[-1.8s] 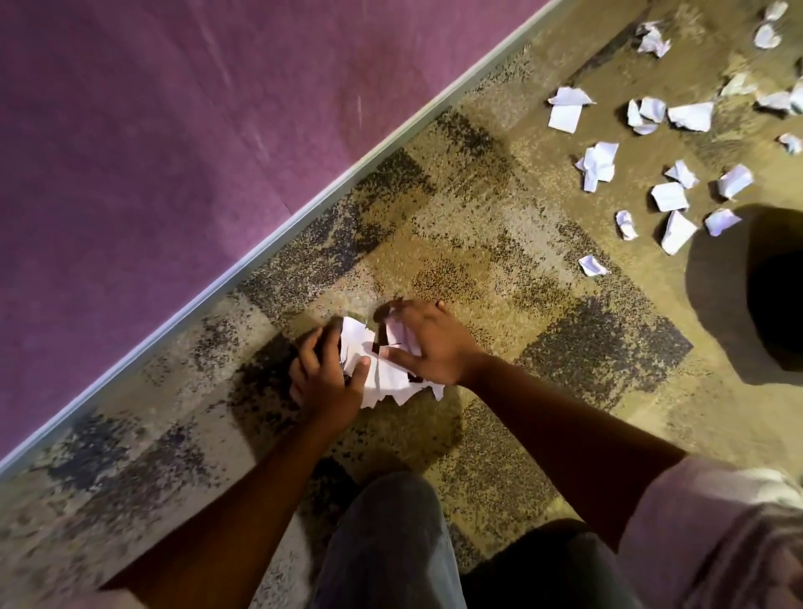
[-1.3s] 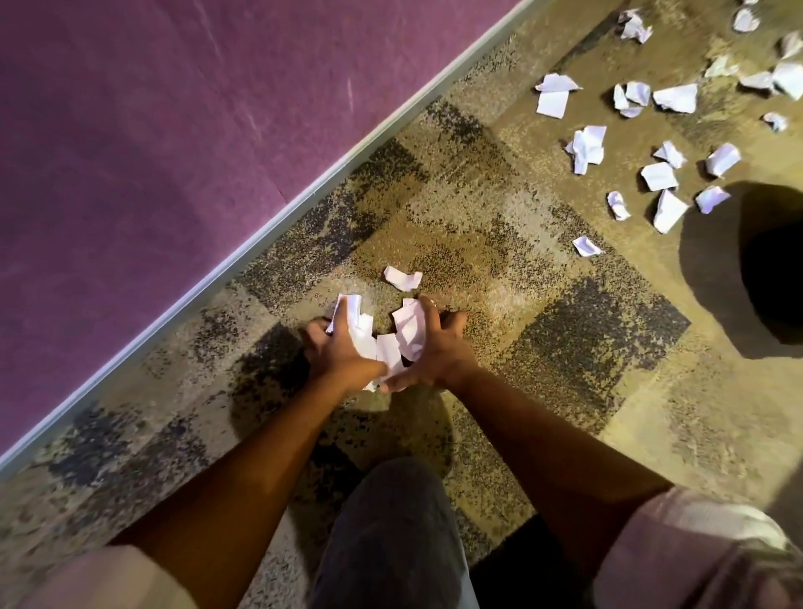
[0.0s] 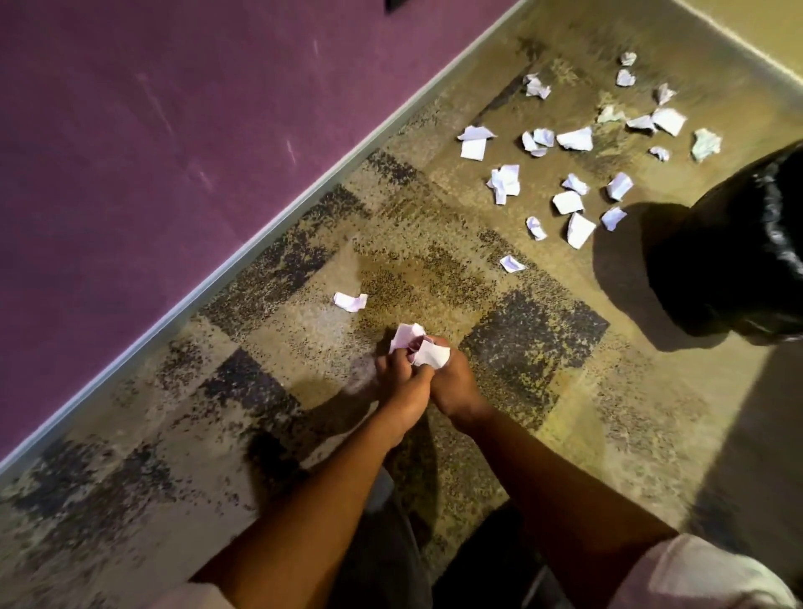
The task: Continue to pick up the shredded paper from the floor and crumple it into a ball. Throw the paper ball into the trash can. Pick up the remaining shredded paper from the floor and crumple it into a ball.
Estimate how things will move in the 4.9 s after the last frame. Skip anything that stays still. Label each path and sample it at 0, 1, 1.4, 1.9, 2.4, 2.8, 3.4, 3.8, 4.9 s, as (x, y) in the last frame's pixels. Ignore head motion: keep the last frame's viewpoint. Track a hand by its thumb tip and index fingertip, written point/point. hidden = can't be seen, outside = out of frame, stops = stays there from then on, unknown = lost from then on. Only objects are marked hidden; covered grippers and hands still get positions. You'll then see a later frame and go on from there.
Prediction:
bunch of torn white paper: (418, 348) (683, 300) outside (760, 244) stops
curled white paper scrap: (350, 301) (350, 301) (350, 301) (350, 301) (350, 301) (350, 301) (350, 301) (363, 304) (485, 335)
flat rectangular paper scrap: hidden (485, 372) (485, 372) (485, 372) (485, 372) (485, 372) (451, 357) (443, 354) (492, 358)
left hand: (427, 364)/(408, 344) (781, 288)/(768, 290) outside outside (730, 215)/(705, 243) (559, 278)/(557, 289) (385, 323)/(364, 308) (370, 326)/(359, 310) (483, 348)/(490, 337)
right hand: (416, 367)/(410, 359) (752, 340)/(761, 313) outside outside outside (663, 312)/(666, 312) (445, 367)/(459, 341) (439, 383)/(431, 344) (473, 356)/(478, 354)

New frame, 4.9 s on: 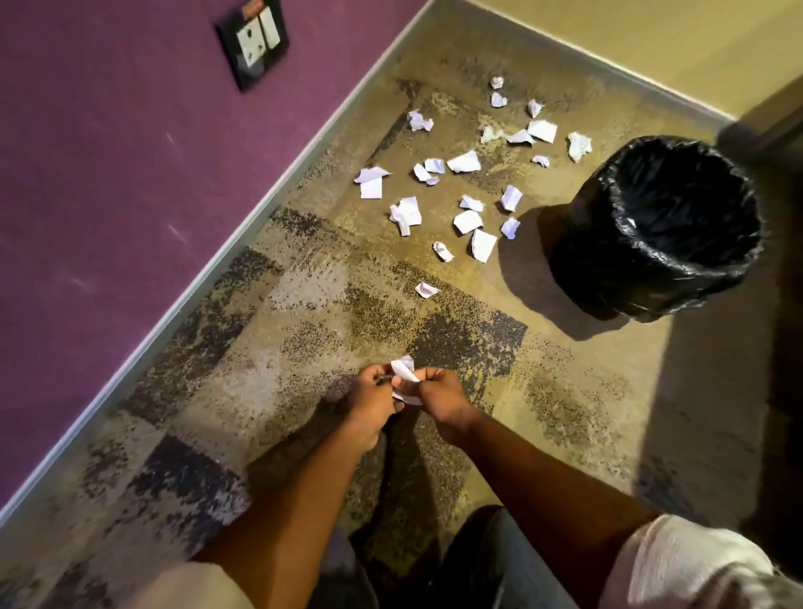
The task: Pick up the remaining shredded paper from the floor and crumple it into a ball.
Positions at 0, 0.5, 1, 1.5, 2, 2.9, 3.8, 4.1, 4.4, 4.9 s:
curled white paper scrap: (403, 368) (538, 355) (742, 216) hidden hidden hidden hidden hidden hidden hidden
flat rectangular paper scrap: (405, 392) (551, 369) (760, 226) hidden hidden hidden hidden hidden hidden hidden
bunch of white paper scraps: (474, 231) (474, 231) (474, 231) (474, 231) (474, 231) (483, 224) (459, 248) (457, 250) (442, 252) (461, 253)
left hand: (400, 382)/(404, 370) (489, 363)/(489, 351) (496, 298)/(487, 284) (447, 312)/(426, 286) (397, 315)/(383, 238) stops
right hand: (394, 391)/(398, 388) (519, 372)/(544, 369) (694, 239)/(705, 235) (597, 221)/(606, 212) (444, 291)/(442, 273) (492, 207)/(510, 206) (445, 257)/(449, 251) (452, 247)/(455, 242) (433, 238)/(434, 236) (430, 247)/(429, 243)

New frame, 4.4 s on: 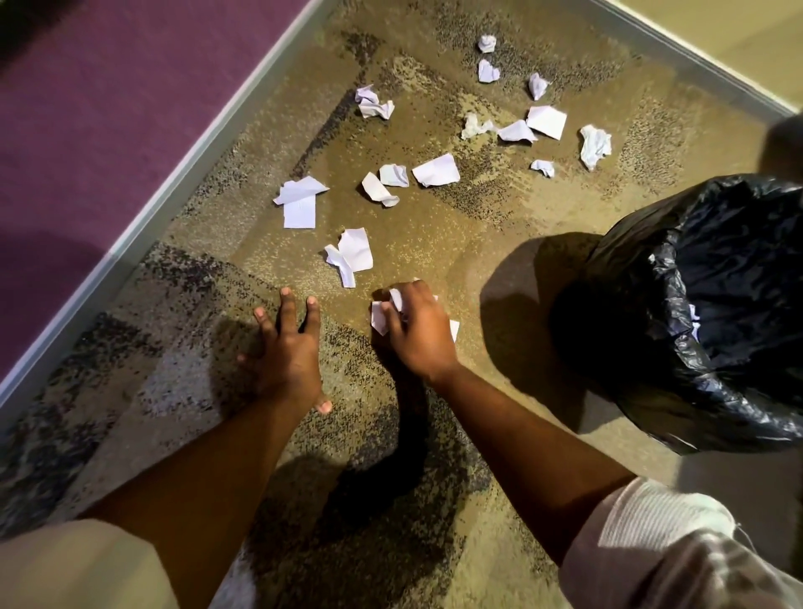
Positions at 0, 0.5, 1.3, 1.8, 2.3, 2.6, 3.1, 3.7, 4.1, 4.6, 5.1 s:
black-lined trash can: (703, 311) (703, 311) (703, 311) (703, 311) (703, 311) (703, 311) (703, 311) (703, 311) (703, 311) (682, 303) (462, 300)
bunch of white paper scraps: (401, 311) (428, 316) (430, 324) (437, 347) (451, 372) (469, 417) (800, 370) outside (754, 345) hidden hidden
left hand: (330, 411)/(312, 297) (329, 409)/(312, 297) (327, 410)/(312, 297) (318, 400)/(312, 293) (320, 411)/(310, 323) (376, 415)/(358, 374) outside outside/(796, 306) (696, 317)/(660, 276) (656, 356)/(644, 343) (394, 396)/(375, 366)
right hand: (386, 302)/(389, 292) (381, 315)/(381, 305) (404, 330)/(440, 309) (433, 337)/(441, 335) (445, 361)/(454, 367) (464, 403)/(485, 412) (763, 376)/(748, 376) outside outside outside (593, 419)/(610, 409)

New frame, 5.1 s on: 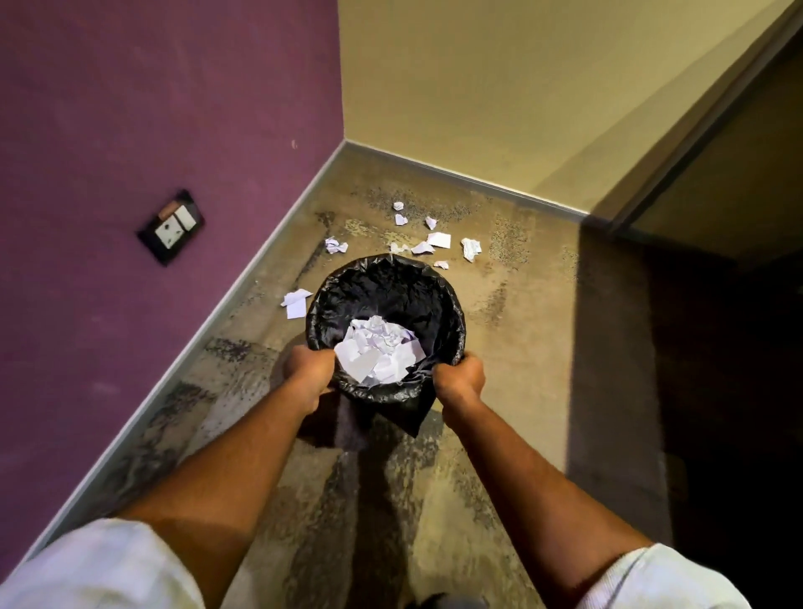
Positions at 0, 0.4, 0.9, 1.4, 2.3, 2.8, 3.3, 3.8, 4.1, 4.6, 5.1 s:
black-lined trash can: (385, 333) (268, 368) (206, 413) (157, 433) (157, 433) (157, 433) (157, 433) (157, 433) (157, 433) (157, 433) hidden
wad of torn white paper: (296, 303) (296, 303) (296, 303) (296, 303) (296, 303) (296, 303) (296, 303) (335, 262) (345, 247) (341, 247) (348, 238)
left hand: (339, 352)/(333, 348) (184, 427)/(188, 421) (92, 498)/(97, 495) (89, 462)/(18, 447) (275, 319)/(275, 307) (316, 311)/(303, 290) (304, 318)/(303, 289) (307, 311)/(306, 299) (314, 310)/(300, 299) (333, 298)/(322, 294) (350, 278)/(326, 276)
right hand: (428, 356)/(442, 356) (309, 399)/(321, 388) (228, 448)/(240, 438) (225, 433)/(272, 412) (286, 314)/(307, 291) (338, 320)/(336, 298) (328, 335)/(307, 336) (340, 326)/(333, 323) (363, 287)/(364, 283) (356, 288)/(353, 262) (338, 241)/(337, 224)

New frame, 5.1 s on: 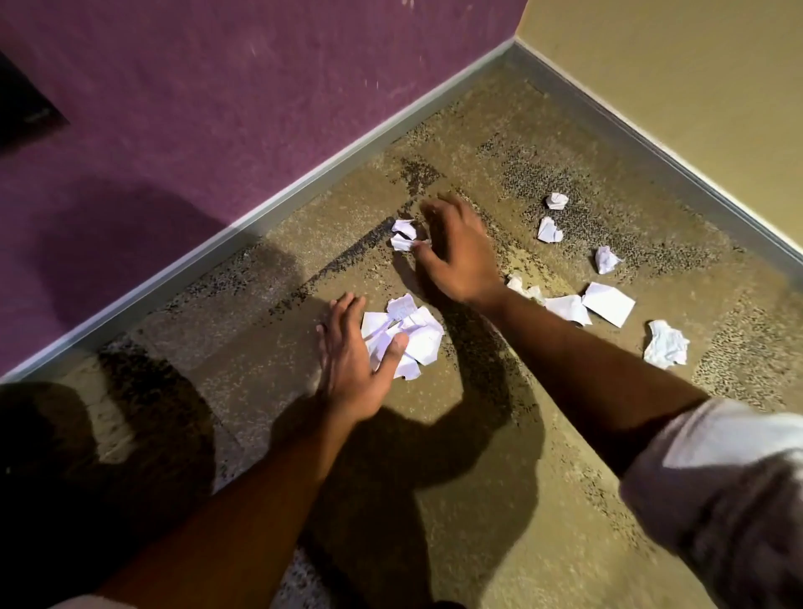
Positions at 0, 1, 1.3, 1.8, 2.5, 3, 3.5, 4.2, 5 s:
wad of torn white paper: (404, 337) (409, 332) (409, 331) (412, 333) (411, 363) (394, 355) (404, 333) (519, 358) (339, 408)
left hand: (401, 334)/(364, 299) (422, 358)/(370, 294) (420, 337)/(373, 282) (420, 328)/(385, 282) (438, 376)/(393, 318) (420, 355)/(374, 314) (369, 335)/(376, 324) (429, 375)/(440, 355) (223, 476)/(242, 396)
right hand: (413, 242)/(427, 203) (574, 278)/(580, 270) (489, 282)/(492, 264) (460, 264)/(445, 260) (406, 401)/(402, 332) (386, 388)/(382, 339) (393, 341)/(397, 317) (485, 371)/(486, 357) (268, 463)/(250, 431)

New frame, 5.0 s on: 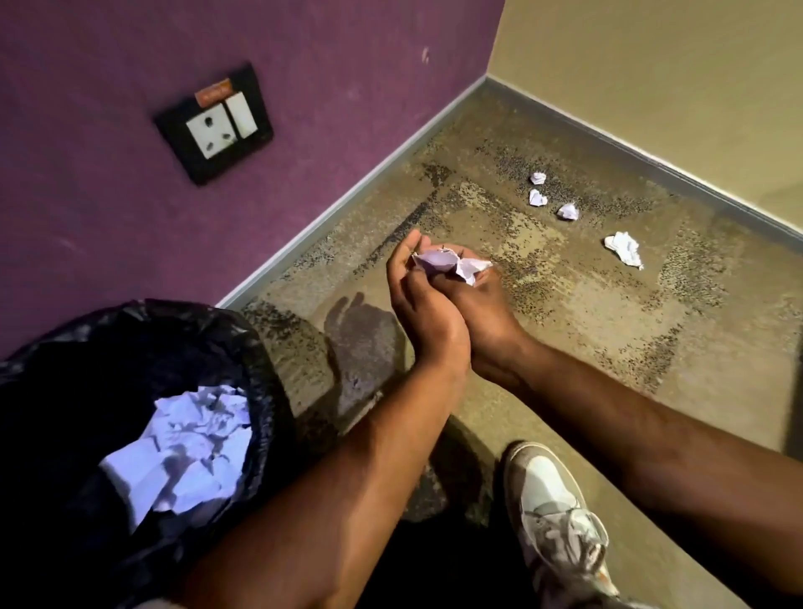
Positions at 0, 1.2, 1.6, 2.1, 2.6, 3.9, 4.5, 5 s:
wad of torn white paper: (449, 265) (168, 459) (168, 459) hidden hidden hidden hidden hidden
bunch of small crumpled paper bits: (567, 212) (567, 212) (567, 212) (567, 212) (567, 212) (568, 204) (585, 210) (552, 247)
left hand: (415, 275)/(418, 237) (71, 385)/(74, 351) (308, 235)/(317, 214) (498, 219)/(479, 218) (533, 280)/(504, 221) (537, 284)/(511, 218) (542, 282)/(510, 217) (539, 262)/(508, 227)
right hand: (425, 283)/(418, 262) (91, 376)/(102, 366) (310, 237)/(300, 246) (531, 212)/(534, 213) (583, 249)/(607, 234) (548, 194)/(553, 190) (574, 220)/(577, 211) (548, 243)/(545, 238)

